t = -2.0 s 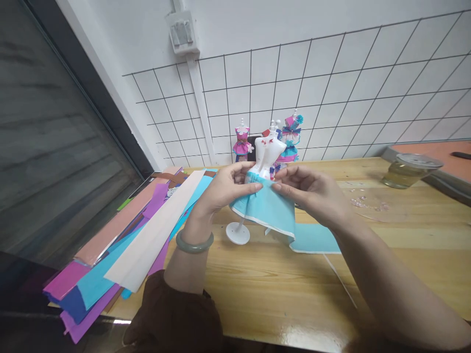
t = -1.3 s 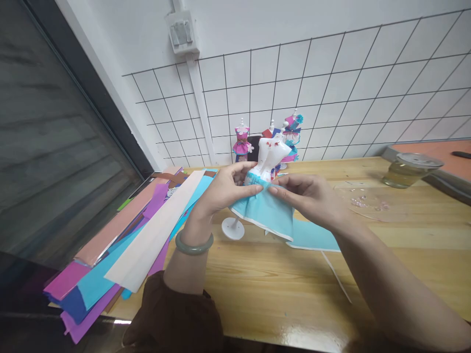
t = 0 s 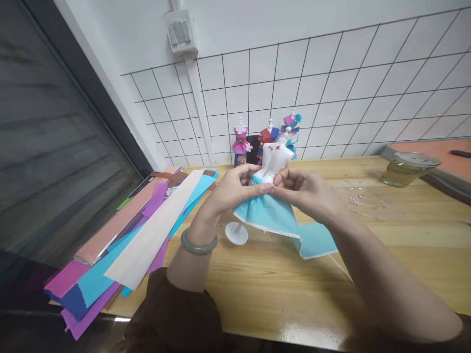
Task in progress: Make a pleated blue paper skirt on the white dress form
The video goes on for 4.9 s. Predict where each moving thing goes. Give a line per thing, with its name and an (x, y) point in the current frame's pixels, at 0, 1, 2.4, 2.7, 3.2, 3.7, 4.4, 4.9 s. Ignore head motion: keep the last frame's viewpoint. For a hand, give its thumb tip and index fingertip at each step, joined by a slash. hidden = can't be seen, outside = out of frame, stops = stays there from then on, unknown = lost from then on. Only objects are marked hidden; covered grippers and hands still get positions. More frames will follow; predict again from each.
white dress form: (269, 168) (242, 158) (246, 151) (264, 163) (266, 168) (267, 167) (267, 163) (265, 162)
light blue paper strip with white edge: (273, 213) (250, 189) (260, 190) (271, 213) (271, 216) (272, 212) (269, 208) (269, 208)
left hand: (272, 189)/(266, 170) (251, 163)/(246, 168) (250, 162)/(253, 159) (265, 181)/(269, 165) (264, 186)/(267, 168) (271, 189)/(272, 169) (269, 187)/(273, 164) (266, 187)/(268, 162)
right hand: (266, 193)/(274, 188) (262, 204)/(255, 190) (267, 217)/(256, 208) (282, 178)/(273, 189) (268, 194)/(272, 203) (267, 189)/(275, 196) (267, 188)/(271, 194) (271, 184)/(270, 193)

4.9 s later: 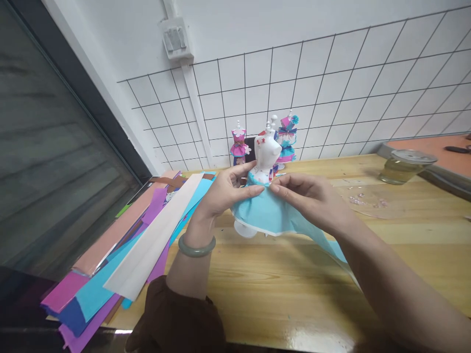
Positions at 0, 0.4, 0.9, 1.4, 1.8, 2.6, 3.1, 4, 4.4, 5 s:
white dress form: (264, 165) (263, 165) (264, 165) (265, 165) (266, 165) (256, 161) (243, 158) (251, 166) (257, 171) (260, 173)
light blue paper strip with white edge: (270, 211) (267, 209) (267, 211) (269, 210) (270, 209) (269, 200) (258, 189) (261, 207) (261, 215) (261, 218)
left hand: (266, 190)/(267, 164) (265, 189)/(265, 164) (265, 189)/(263, 163) (266, 190)/(266, 163) (266, 190)/(266, 164) (264, 178)/(261, 160) (251, 170)/(250, 159) (252, 184)/(252, 158) (250, 191)/(251, 163) (254, 192)/(255, 164)
right hand: (272, 186)/(271, 196) (274, 189)/(272, 195) (271, 192)/(267, 194) (270, 189)/(270, 188) (271, 187)/(272, 188) (274, 186)/(275, 178) (268, 202)/(259, 204) (275, 178)/(268, 200) (265, 198)/(268, 211) (262, 202)/(266, 201)

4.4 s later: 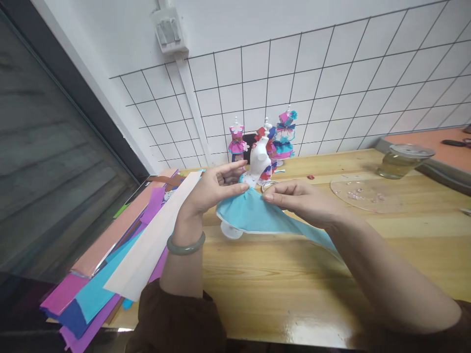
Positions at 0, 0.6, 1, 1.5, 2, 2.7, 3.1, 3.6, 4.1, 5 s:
white dress form: (256, 169) (259, 170) (262, 169) (263, 168) (265, 168) (263, 166) (265, 166) (267, 167) (271, 168) (264, 165)
light blue paper strip with white edge: (261, 213) (261, 216) (266, 212) (270, 211) (270, 208) (270, 205) (268, 204) (271, 206) stops
left hand: (249, 189)/(249, 161) (253, 190)/(253, 161) (259, 185)/(258, 163) (262, 184)/(262, 168) (264, 187)/(263, 167) (262, 187)/(259, 163) (264, 187)/(261, 163) (266, 188)/(265, 164) (268, 186)/(269, 166) (263, 179)/(262, 162)
right hand: (264, 196)/(267, 209) (261, 201)/(265, 198) (263, 191)/(266, 196) (263, 187)/(270, 196) (263, 185)/(273, 193) (264, 189)/(267, 191) (267, 187)/(266, 190) (267, 189)/(269, 186) (267, 190)/(272, 185) (265, 193)/(267, 195)

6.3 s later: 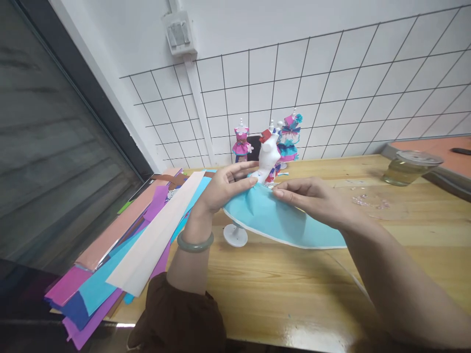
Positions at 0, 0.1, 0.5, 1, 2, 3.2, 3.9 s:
white dress form: (265, 167) (267, 168) (267, 168) (275, 168) stops
left hand: (259, 181)/(261, 163) (261, 183)/(264, 164) (262, 183)/(264, 167) (272, 184)/(272, 170) (271, 191)/(272, 168) stops
right hand: (274, 195)/(272, 205) (274, 196)/(273, 206) (270, 196)/(272, 198) (269, 191)/(276, 197) (275, 191)/(274, 196) (276, 190)/(279, 187) (274, 193)/(278, 189)

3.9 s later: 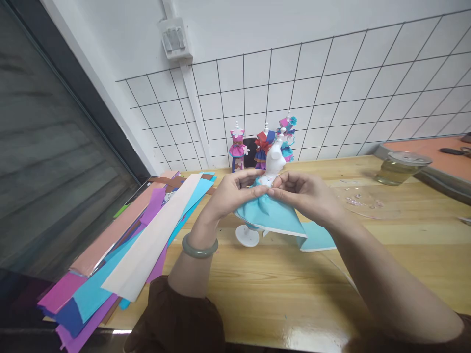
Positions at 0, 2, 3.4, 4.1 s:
light blue paper strip with white edge: (277, 215) (265, 211) (270, 214) (271, 215)
left hand: (268, 191)/(266, 171) (259, 181)/(262, 175) (262, 188)/(261, 167) (264, 190)/(265, 168)

